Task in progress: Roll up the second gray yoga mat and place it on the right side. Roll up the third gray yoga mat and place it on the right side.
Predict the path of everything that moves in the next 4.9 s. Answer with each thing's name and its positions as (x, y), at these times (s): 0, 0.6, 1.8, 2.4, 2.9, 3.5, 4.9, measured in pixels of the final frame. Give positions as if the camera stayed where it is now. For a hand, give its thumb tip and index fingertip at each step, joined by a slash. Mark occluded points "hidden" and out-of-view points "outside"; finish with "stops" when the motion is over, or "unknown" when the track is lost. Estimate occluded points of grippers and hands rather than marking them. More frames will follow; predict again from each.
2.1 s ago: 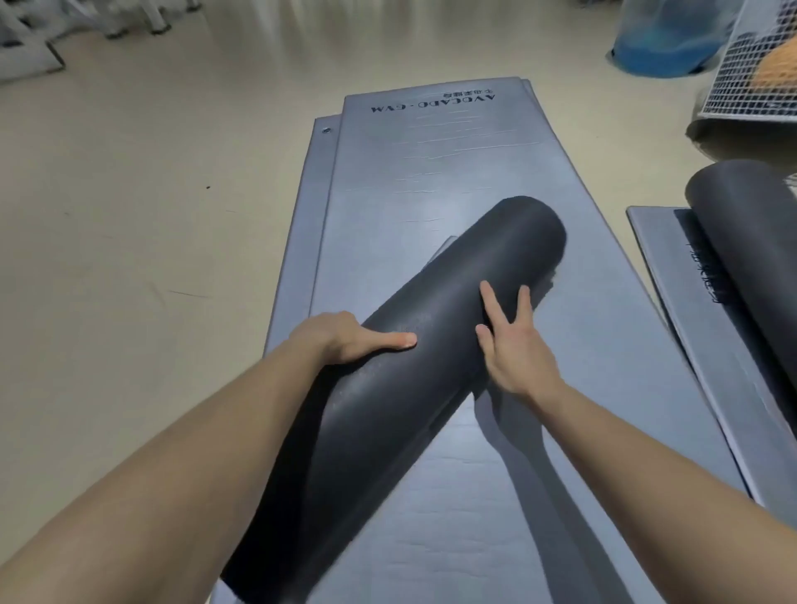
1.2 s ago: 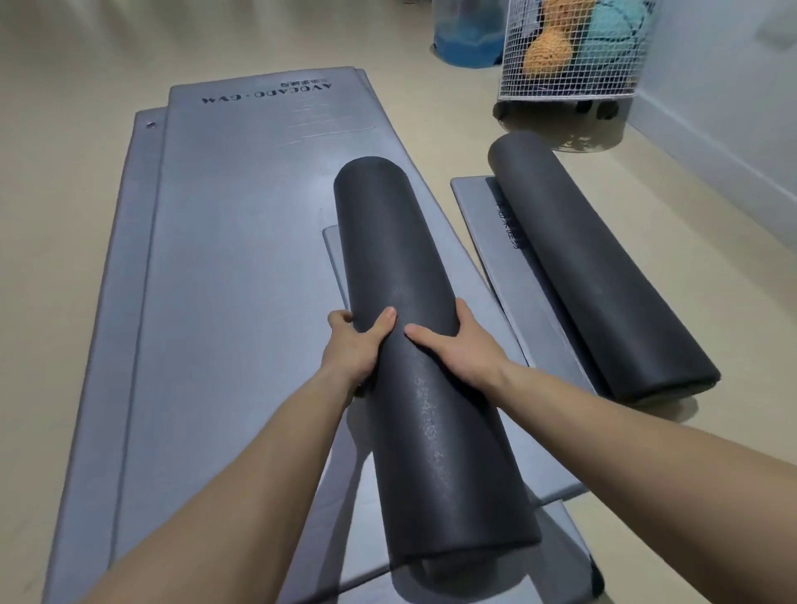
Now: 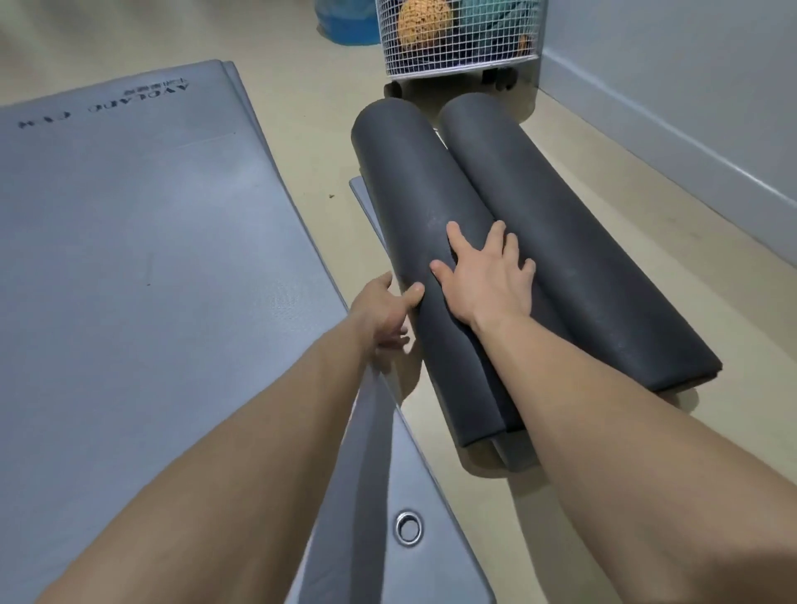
gray yoga mat with black underside: (448, 262) (440, 241) stops
gray yoga mat with black underside: (149, 311) (149, 311) (23, 598) (80, 595) outside (13, 591) outside
left hand: (418, 279)/(391, 273) outside/(66, 603) outside outside/(25, 597) outside outside outside
right hand: (437, 260)/(454, 224) (182, 558)/(206, 521) outside/(125, 543) outside/(178, 514) outside outside/(76, 507) outside/(49, 531)

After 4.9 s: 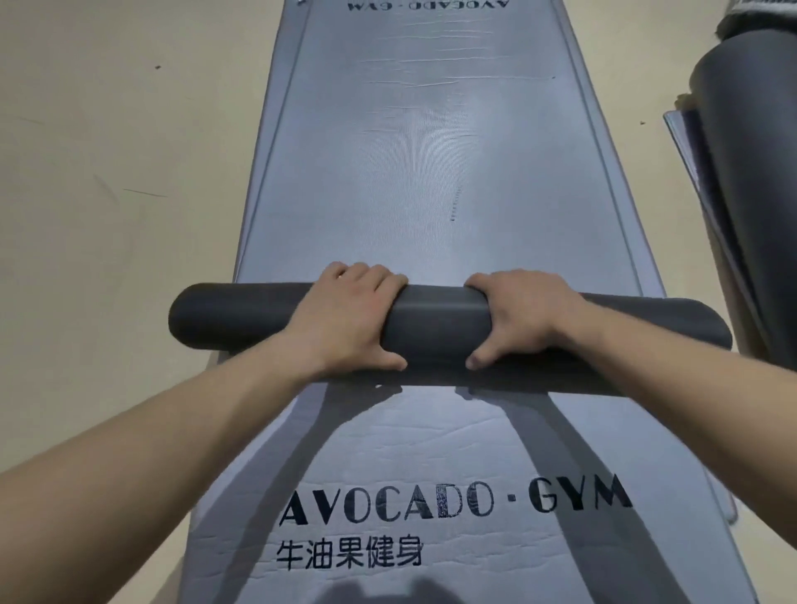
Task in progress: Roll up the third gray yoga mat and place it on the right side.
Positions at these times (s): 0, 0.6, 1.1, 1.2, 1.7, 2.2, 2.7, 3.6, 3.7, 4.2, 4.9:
gray yoga mat with black underside: (436, 321) (434, 275) (439, 303) (437, 306) (442, 275) (443, 341) (441, 308) (442, 323) (444, 309) (444, 267) (449, 312)
left hand: (400, 364)/(398, 283) (398, 324)/(385, 235) (379, 339)/(395, 275) (378, 341)/(395, 283) (405, 309)/(387, 240) (394, 371)/(379, 326) (388, 367)/(385, 264) (386, 348)/(396, 280) (395, 322)/(386, 259) (412, 300)/(389, 209) (403, 343)/(409, 268)
right hand: (463, 367)/(469, 301) (467, 327)/(489, 244) (473, 358)/(485, 274) (474, 367)/(485, 281) (468, 322)/(477, 232) (469, 399)/(477, 282) (465, 348)/(497, 271) (480, 391)/(491, 283) (474, 373)/(485, 269) (468, 340)/(476, 227) (498, 384)/(501, 275)

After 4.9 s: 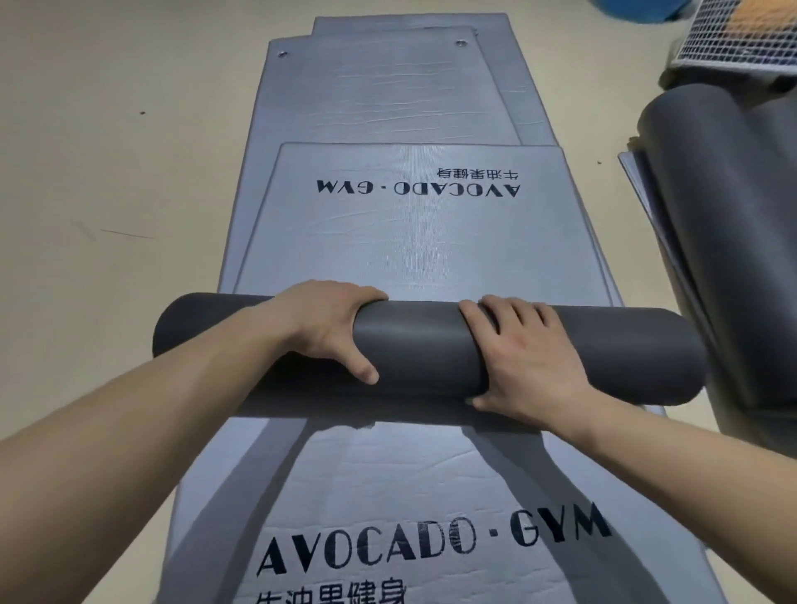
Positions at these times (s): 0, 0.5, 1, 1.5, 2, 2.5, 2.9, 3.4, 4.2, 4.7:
gray yoga mat with black underside: (423, 346) (422, 297) (428, 331) (426, 309) (422, 325) (434, 313) (425, 286) (423, 325) (428, 354) (551, 297)
left hand: (379, 379)/(384, 304) (367, 338)/(373, 237) (379, 372)/(371, 284) (370, 368)/(362, 261) (370, 356)/(375, 282) (381, 305)/(367, 256) (383, 330)/(369, 231) (403, 367)/(366, 302) (461, 383)/(415, 328) (627, 336)/(546, 278)
right hand: (473, 416)/(472, 309) (459, 379)/(460, 262) (459, 376)/(449, 284) (458, 361)/(453, 255) (466, 362)/(449, 269) (442, 345)/(441, 248) (441, 336)/(438, 233) (463, 368)/(437, 265) (476, 331)/(537, 294) (607, 290)/(606, 260)

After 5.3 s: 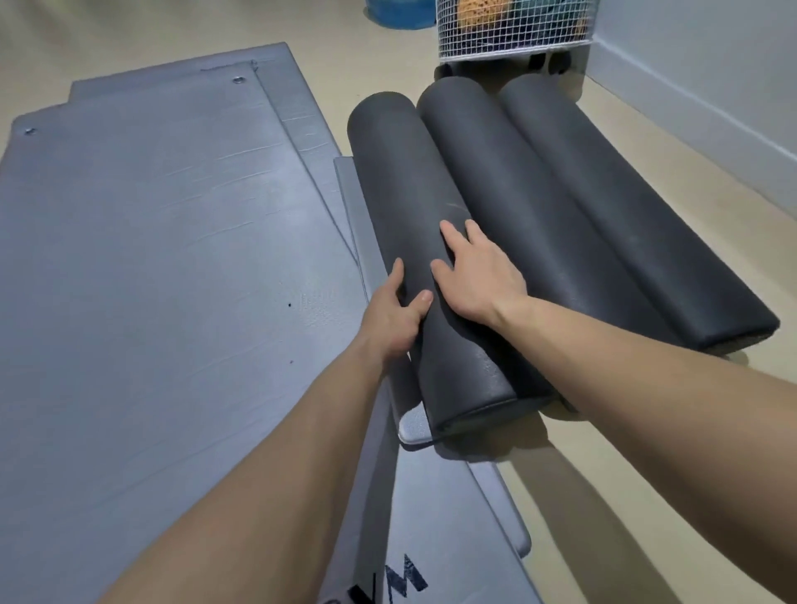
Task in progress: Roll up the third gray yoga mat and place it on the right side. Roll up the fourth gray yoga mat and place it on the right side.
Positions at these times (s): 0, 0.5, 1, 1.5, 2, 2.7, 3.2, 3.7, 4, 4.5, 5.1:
gray yoga mat with black underside: (430, 255) (462, 237) (487, 217) stops
gray yoga mat with black underside: (187, 311) (187, 311) (187, 311) (187, 311) (260, 435) (285, 463) (288, 508) (283, 480) (302, 476) (294, 431) (284, 415)
left hand: (426, 294)/(393, 262) (488, 275)/(450, 246) (396, 341)/(377, 309) outside outside (57, 580)/(49, 558) outside/(102, 603) outside outside/(96, 585) outside/(102, 493) (75, 569)/(94, 470)
right hand: (439, 256)/(447, 216) (499, 240)/(503, 201) (398, 323)/(392, 281) outside outside outside/(212, 539) outside/(214, 577) outside/(202, 573) (273, 601)/(222, 496) (224, 556)/(201, 432) (237, 510)/(218, 418)

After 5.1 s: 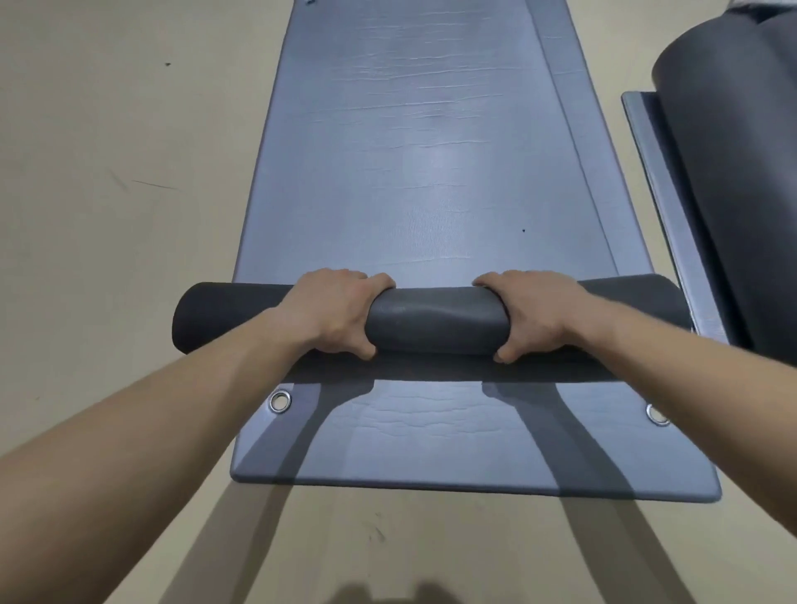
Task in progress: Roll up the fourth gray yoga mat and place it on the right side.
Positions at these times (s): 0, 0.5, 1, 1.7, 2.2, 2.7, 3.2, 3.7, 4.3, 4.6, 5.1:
gray yoga mat with black underside: (433, 319) (434, 287) (429, 289) (424, 301) (417, 336) (413, 293) (410, 276) (415, 304) (413, 264) (418, 325) (415, 284)
left hand: (375, 349)/(387, 289) (382, 330)/(395, 247) (386, 324)/(395, 268) (393, 344)/(392, 256) (368, 363)/(376, 306) (376, 340)/(374, 243) (380, 319)/(367, 240) (382, 347)/(376, 252) (389, 298)/(364, 226) (384, 348)/(380, 297) (377, 327)/(388, 231)
right hand: (494, 358)/(480, 287) (477, 317)/(467, 252) (489, 320)/(483, 262) (486, 351)/(467, 263) (466, 371)/(448, 296) (448, 326)/(436, 244) (446, 308)/(441, 242) (457, 356)/(451, 259) (459, 301)/(452, 231) (466, 382)/(455, 268) (453, 343)/(447, 232)

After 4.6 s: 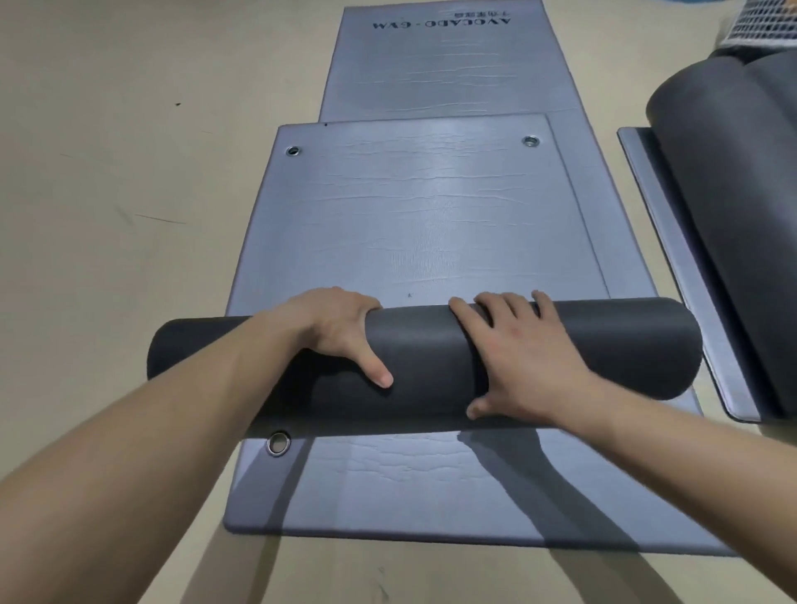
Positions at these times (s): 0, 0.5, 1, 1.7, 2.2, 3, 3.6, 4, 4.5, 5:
gray yoga mat with black underside: (423, 361) (419, 318) (423, 356) (421, 299) (422, 337) (422, 276) (427, 293) (430, 271) (455, 332) (655, 273)
left hand: (390, 389)/(385, 333) (382, 366)/(393, 267) (373, 386)/(379, 317) (381, 347)/(382, 244) (365, 379)/(376, 287) (375, 317)/(374, 236) (381, 359)/(386, 242) (411, 311)/(383, 253) (472, 322)/(431, 297) (667, 282)/(589, 247)
right hand: (475, 425)/(462, 305) (461, 383)/(452, 268) (467, 393)/(449, 312) (459, 373)/(450, 263) (448, 382)/(447, 280) (455, 323)/(443, 235) (440, 326)/(432, 237) (493, 308)/(450, 221) (474, 323)/(478, 321) (692, 278)/(711, 249)

